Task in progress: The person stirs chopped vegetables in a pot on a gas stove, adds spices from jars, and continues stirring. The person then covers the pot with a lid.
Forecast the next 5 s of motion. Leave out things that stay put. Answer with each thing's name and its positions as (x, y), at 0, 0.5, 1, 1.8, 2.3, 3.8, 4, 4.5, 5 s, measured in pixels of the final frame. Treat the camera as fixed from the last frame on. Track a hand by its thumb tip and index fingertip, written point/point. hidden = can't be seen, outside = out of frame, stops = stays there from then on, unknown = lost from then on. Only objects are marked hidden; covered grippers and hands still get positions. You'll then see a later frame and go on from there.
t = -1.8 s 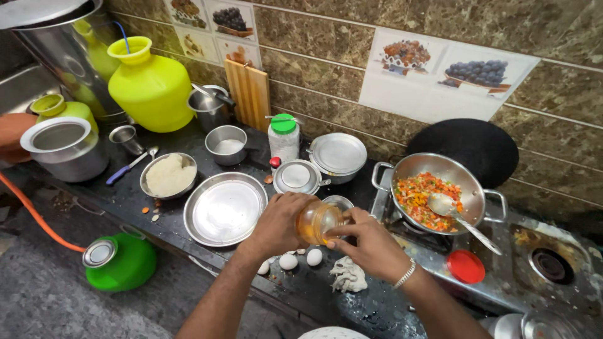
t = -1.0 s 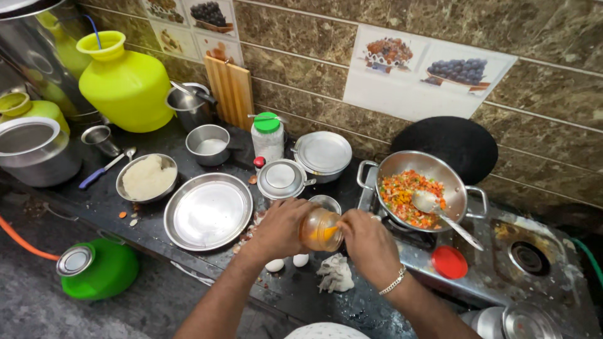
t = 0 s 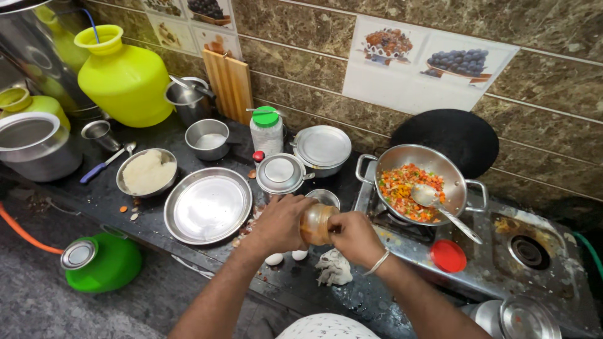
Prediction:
clear jar of chili powder: (317, 224) (320, 219) (324, 220) (321, 219) (321, 219) (324, 212) stops
small orange spice spoon: (320, 229) (334, 222) (339, 215) (327, 217) (326, 221) (427, 177) (432, 167) (435, 163) (440, 155)
left hand: (304, 246)/(316, 202) (311, 241)/(316, 198) (314, 241)/(321, 197) (322, 237)/(322, 196) (320, 237)/(322, 195) (320, 233)/(320, 191) stops
right hand: (330, 234)/(329, 228) (348, 225)/(348, 219) (355, 221)/(354, 214) (348, 232)/(335, 222) (339, 228)/(334, 223) (446, 190)/(450, 183) (445, 179)/(452, 171) (448, 176)/(452, 169) (449, 172)/(450, 165)

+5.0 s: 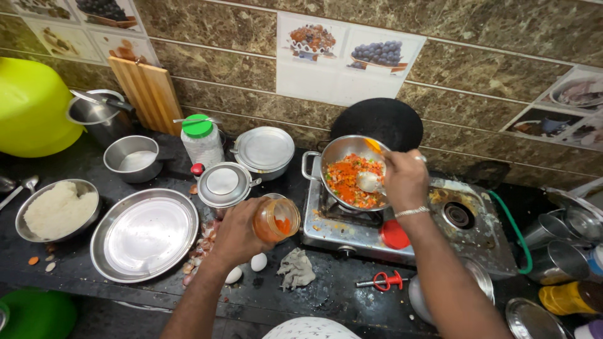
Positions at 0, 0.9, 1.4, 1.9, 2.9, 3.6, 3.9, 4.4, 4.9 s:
clear jar of chili powder: (275, 219) (283, 224) (277, 223) (273, 227) (277, 252) (85, 259) (34, 255) outside outside
red jar lid: (395, 234) (395, 234) (395, 234) (395, 234) (332, 255) (70, 250) (13, 246) outside outside
small orange spice spoon: (374, 145) (306, 217) (377, 158) (353, 170) (281, 257) hidden hidden hidden hidden
left hand: (273, 240)/(268, 198) (280, 243)/(279, 202) (274, 244)/(270, 202) (272, 248)/(264, 207) (287, 269)/(271, 235) (117, 275)/(103, 241) (70, 264)/(34, 236) (28, 226)/outside outside
right hand: (385, 160)/(384, 153) (326, 221)/(326, 218) (393, 177)/(404, 162) (374, 184)/(376, 178) (333, 270)/(338, 228) (82, 261)/(85, 231) (44, 264)/(49, 214) (172, 245)/(176, 229) (220, 240)/(227, 234)

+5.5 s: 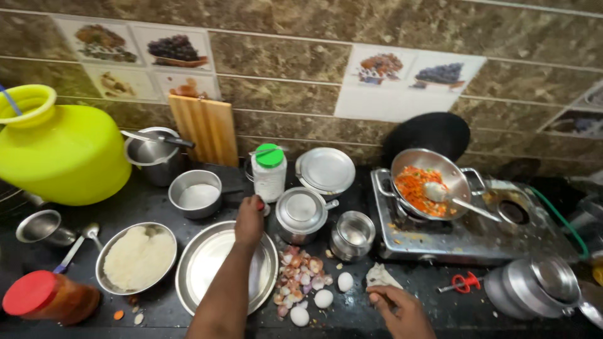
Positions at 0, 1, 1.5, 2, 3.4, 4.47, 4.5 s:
salt shaker with red cap: (261, 206) (455, 228) (471, 175) (471, 165) (474, 149) (483, 163) (477, 163)
left hand: (263, 208)/(261, 198) (465, 204)/(458, 213) (435, 267)/(424, 273) (422, 257)/(413, 258) (407, 248)/(398, 258) stops
right hand: (371, 295)/(369, 285) (472, 222)/(450, 216) (481, 177)/(489, 155) (475, 168)/(485, 148) (472, 148)/(486, 132) (485, 158)/(501, 141) (479, 160)/(494, 143)

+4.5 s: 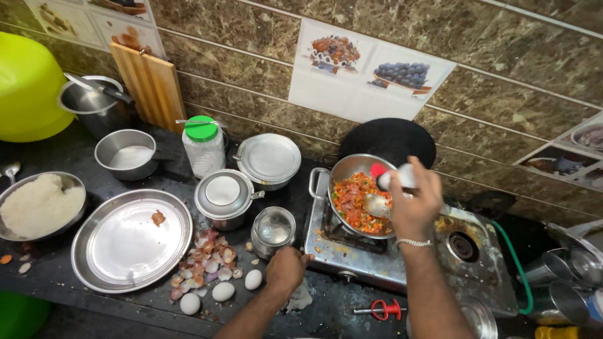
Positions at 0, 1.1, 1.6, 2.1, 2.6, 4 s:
salt shaker with red cap: (398, 178) (400, 166) (399, 172) (408, 176) (392, 182) (404, 177)
left hand: (314, 257)/(303, 266) (315, 255)/(304, 261) (312, 197)/(309, 193) (312, 182)/(310, 187) (314, 184)/(310, 175) (316, 188)/(313, 181)
right hand: (393, 175)/(412, 159) (392, 162)/(408, 147) (393, 172)/(408, 158) (393, 174)/(409, 160) stops

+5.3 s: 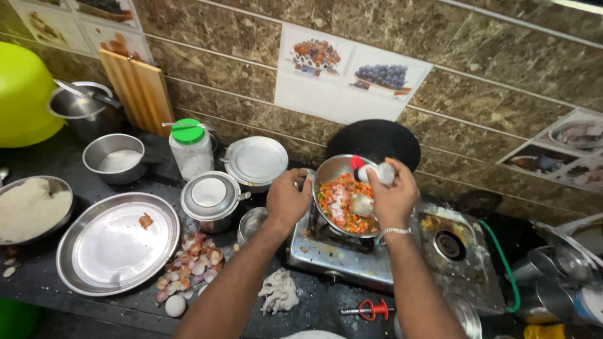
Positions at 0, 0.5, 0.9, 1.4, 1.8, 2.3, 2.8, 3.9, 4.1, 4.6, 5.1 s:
salt shaker with red cap: (376, 173) (385, 186) (350, 192) (201, 175) (161, 181) (172, 185) stops
long steel stirring spoon: (364, 205) (364, 205) (364, 205) (364, 205) (364, 205) (376, 197) (384, 212) (386, 172) (347, 193) (370, 213) (354, 185)
left hand: (310, 179)/(305, 173) (364, 194)/(342, 171) (356, 194)/(352, 168) (211, 175)/(196, 157) (167, 183)/(159, 173) (256, 184)/(252, 181) (303, 181)/(296, 174) stops
right hand: (370, 172)/(386, 161) (400, 187)/(384, 181) (366, 201)/(352, 193) (320, 205)/(311, 202) (393, 227)/(410, 224) (395, 204)/(398, 201) (400, 201)/(402, 189) (398, 179)/(396, 176) (366, 196)/(360, 192) (392, 220)/(386, 212) (379, 187)/(377, 184)

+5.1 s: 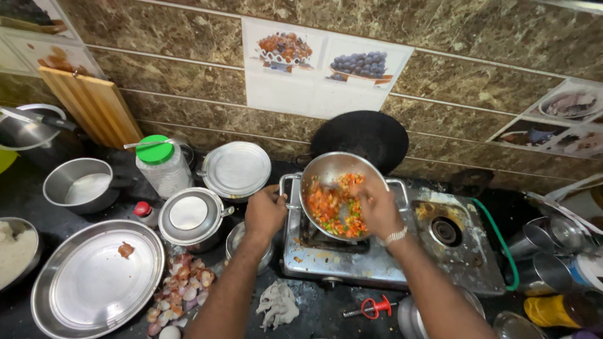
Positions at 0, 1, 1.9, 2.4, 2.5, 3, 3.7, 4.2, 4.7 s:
long steel stirring spoon: (339, 189) (367, 193) (379, 178) (360, 228) (363, 208) (356, 195) (346, 190) (368, 200) (365, 213)
right hand: (365, 189)/(363, 186) (390, 198)/(387, 196) (398, 182)/(397, 182) (382, 224)/(380, 220) (387, 210)/(385, 208) (380, 196)/(379, 199) (369, 190)/(368, 194) (391, 204)/(390, 203) (396, 217)/(394, 218)

